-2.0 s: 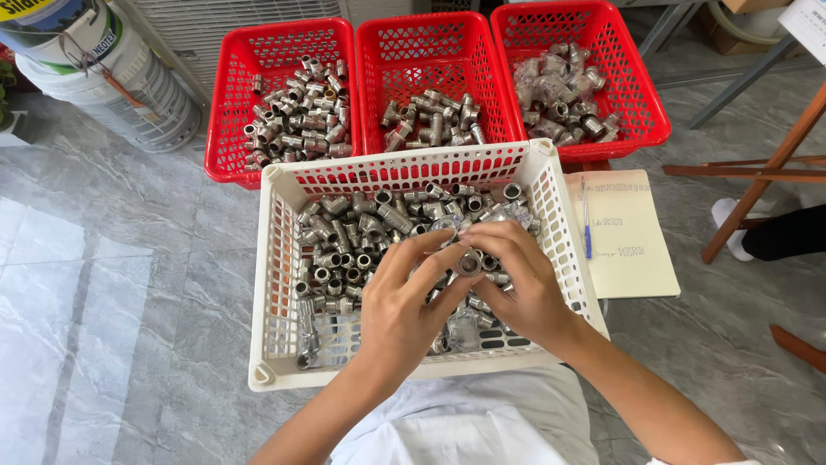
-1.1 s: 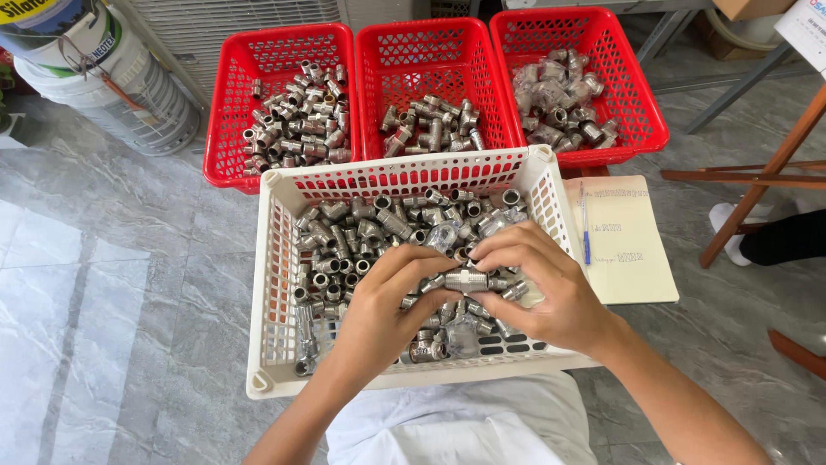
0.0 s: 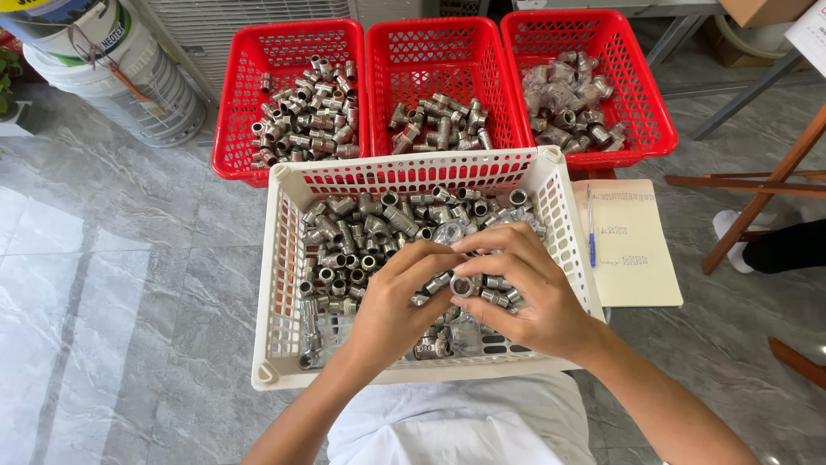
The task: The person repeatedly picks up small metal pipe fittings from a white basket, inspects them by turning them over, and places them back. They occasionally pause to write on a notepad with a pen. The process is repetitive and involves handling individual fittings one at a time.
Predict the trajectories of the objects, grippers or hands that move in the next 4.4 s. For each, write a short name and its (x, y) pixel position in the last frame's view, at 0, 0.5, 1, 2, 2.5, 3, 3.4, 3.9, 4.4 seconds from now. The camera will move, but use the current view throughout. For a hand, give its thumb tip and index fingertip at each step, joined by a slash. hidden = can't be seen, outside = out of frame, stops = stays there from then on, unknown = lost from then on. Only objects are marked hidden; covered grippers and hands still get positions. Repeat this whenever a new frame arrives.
small silver metal pipe fitting: (465, 284) (469, 281) (473, 277) (472, 292) (470, 279) (449, 270) (446, 267) (293, 97) hidden
left hand: (460, 284)/(466, 266) (454, 287)/(459, 265) (462, 291)/(462, 272) (464, 273)/(475, 328) (477, 294)/(472, 266) (438, 256)/(457, 252) (432, 251)/(445, 262) (319, 90)/(294, 78) (412, 208)/(413, 193)
right hand: (457, 295)/(456, 275) (470, 295)/(472, 272) (480, 287)/(483, 270) (469, 258)/(472, 313) (462, 265)/(477, 305) (464, 269)/(451, 311) (460, 257)/(446, 299) (437, 200)/(433, 206) (396, 287)/(397, 288)

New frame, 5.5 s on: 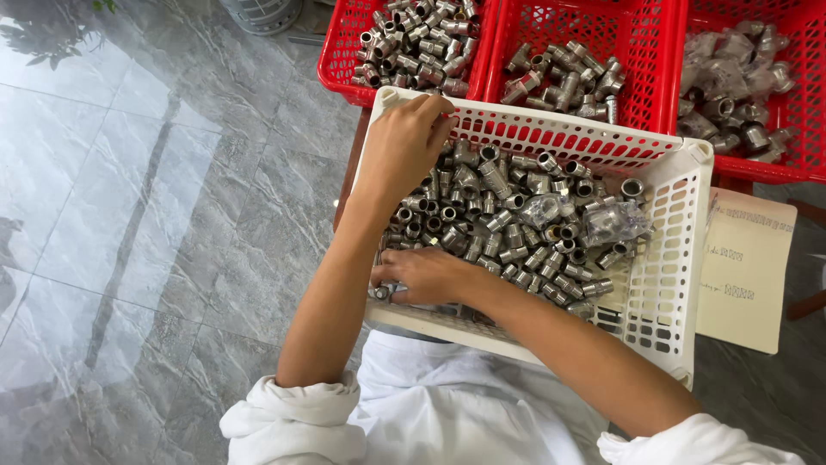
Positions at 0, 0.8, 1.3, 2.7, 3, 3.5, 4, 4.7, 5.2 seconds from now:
small silver metal pipe fitting: hidden (512, 162) (523, 160) (529, 163) (522, 171) (529, 179) (531, 169) (519, 160) (511, 168)
left hand: (449, 122)/(451, 115) (499, 178)/(503, 148) (509, 176)/(518, 146) (521, 181)/(523, 148) (523, 184)/(533, 161) (532, 193)/(546, 177) (525, 183)/(532, 158) (529, 183)/(521, 153) (521, 179)/(522, 158)
right hand: (388, 295)/(372, 279) (522, 166)/(519, 148) (523, 178)/(529, 144) (533, 178)/(533, 150) (535, 174)/(522, 152) (536, 170)/(525, 152) (556, 150)/(540, 148) (531, 162)/(520, 161) (527, 165)/(525, 159)

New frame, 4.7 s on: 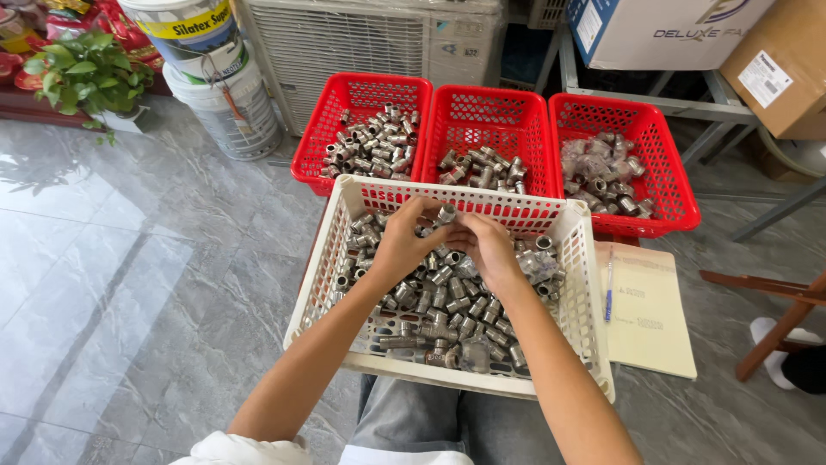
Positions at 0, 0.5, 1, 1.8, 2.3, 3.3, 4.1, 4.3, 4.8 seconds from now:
small silver metal pipe fitting: (445, 214) (440, 221) (442, 214) (451, 216) (447, 215) (388, 148) hidden hidden hidden
left hand: (453, 230)/(445, 208) (448, 228)/(446, 211) (447, 223)/(446, 202) (459, 231)/(453, 208) (451, 222)/(446, 207) (401, 158)/(395, 147) (395, 274)/(397, 255) (394, 273)/(402, 246) (433, 234)/(426, 217)
right hand: (455, 217)/(448, 218) (451, 217)/(451, 216) (459, 215)/(450, 216) (463, 208)/(460, 210) (456, 216)/(454, 213) (470, 207)/(463, 213) (440, 230)/(436, 233) (441, 230)/(438, 232) (438, 223)/(432, 235)

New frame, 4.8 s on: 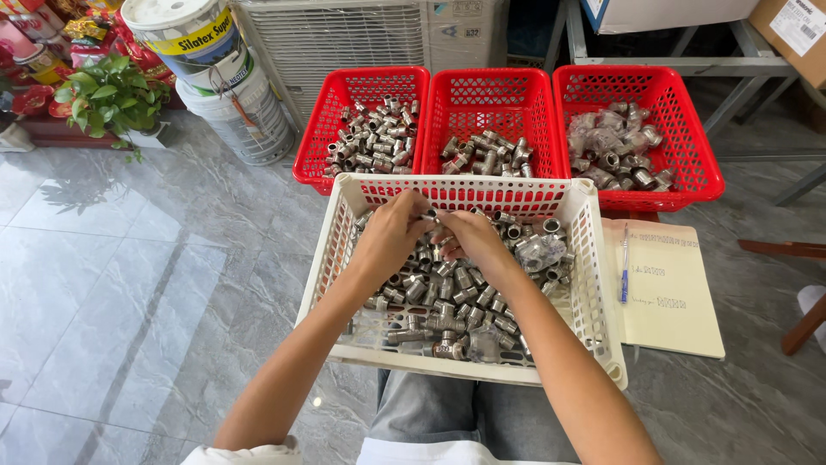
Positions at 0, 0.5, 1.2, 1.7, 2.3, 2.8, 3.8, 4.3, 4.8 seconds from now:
small silver metal pipe fitting: (432, 217) (454, 223) (452, 211) (439, 203) (456, 201) (447, 207) (442, 212) (444, 214) (440, 204)
left hand: (431, 226)/(423, 209) (458, 230)/(458, 211) (449, 228)/(450, 200) (440, 218)/(436, 189) (458, 220)/(450, 194) (451, 219)/(446, 200) (442, 215)/(435, 201) (449, 223)/(448, 200) (444, 216)/(434, 196)
right hand: (435, 215)/(431, 227) (461, 205)/(455, 217) (457, 197)/(457, 193) (441, 218)/(442, 197) (465, 213)/(458, 180) (442, 222)/(449, 189) (451, 207)/(434, 216) (464, 198)/(455, 201) (468, 195)/(458, 192)

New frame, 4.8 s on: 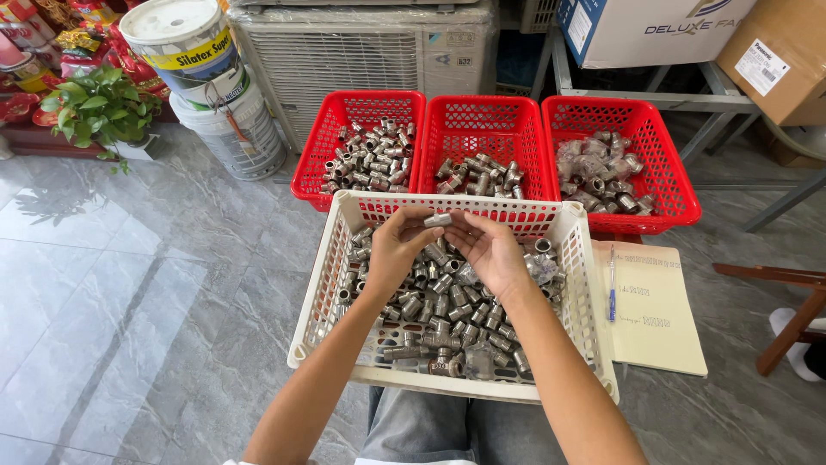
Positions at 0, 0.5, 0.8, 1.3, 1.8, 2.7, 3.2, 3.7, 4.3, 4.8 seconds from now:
small silver metal pipe fitting: (438, 220) (434, 216) (430, 225) (440, 219) (377, 125) hidden hidden hidden hidden hidden
small silver metal pipe fitting: hidden hidden hidden hidden hidden hidden (438, 211) (446, 228) (449, 219) (443, 217)
left hand: (441, 231)/(432, 212) (441, 225)/(433, 203) (424, 216)/(431, 221) (430, 217)/(438, 231) (371, 119)/(364, 137) (373, 285)/(375, 268) (437, 221)/(431, 199) (449, 238)/(445, 210) (445, 232)/(447, 211) (442, 228)/(441, 206)
right hand: (464, 211)/(454, 208) (465, 214)/(451, 207) (443, 241)/(436, 215) (433, 228)/(437, 210) (449, 216)/(447, 212) (436, 232)/(431, 228) (451, 216)/(439, 218) (452, 218)/(441, 230) (467, 211)/(456, 213) (469, 209)/(453, 203)

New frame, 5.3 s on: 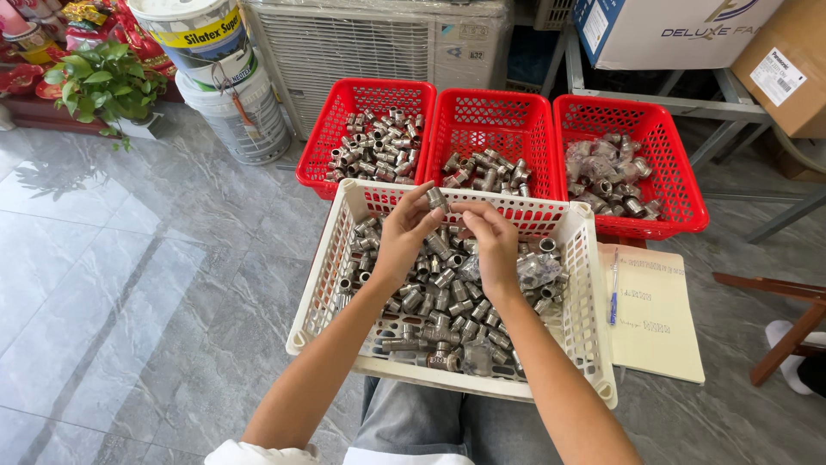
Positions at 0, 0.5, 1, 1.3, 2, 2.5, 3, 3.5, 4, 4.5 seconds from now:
small silver metal pipe fitting: (438, 200) (441, 212) (465, 206) (472, 205) (446, 212) (435, 210) hidden hidden hidden hidden
blue and clear ballpoint pen: (614, 291) (614, 291) (614, 291) (614, 291) (614, 291) (614, 291) (614, 291) (614, 291) (618, 294) (693, 261)
left hand: (442, 211)/(434, 183) (430, 203)/(450, 218) (433, 197)/(457, 221) (428, 196)/(451, 218) (455, 218)/(453, 194) (424, 198)/(441, 205) (363, 106)/(337, 110) (431, 235)/(434, 219) outside/(662, 444) (638, 374)/(633, 343)
right hand: (465, 211)/(451, 205) (444, 225)/(445, 201) (473, 205)/(465, 207) (480, 199)/(468, 209) (454, 211)/(456, 219) (454, 209)/(445, 213) (455, 212)/(447, 215) (544, 181)/(539, 179) (608, 282)/(619, 268) (659, 258)/(647, 256)

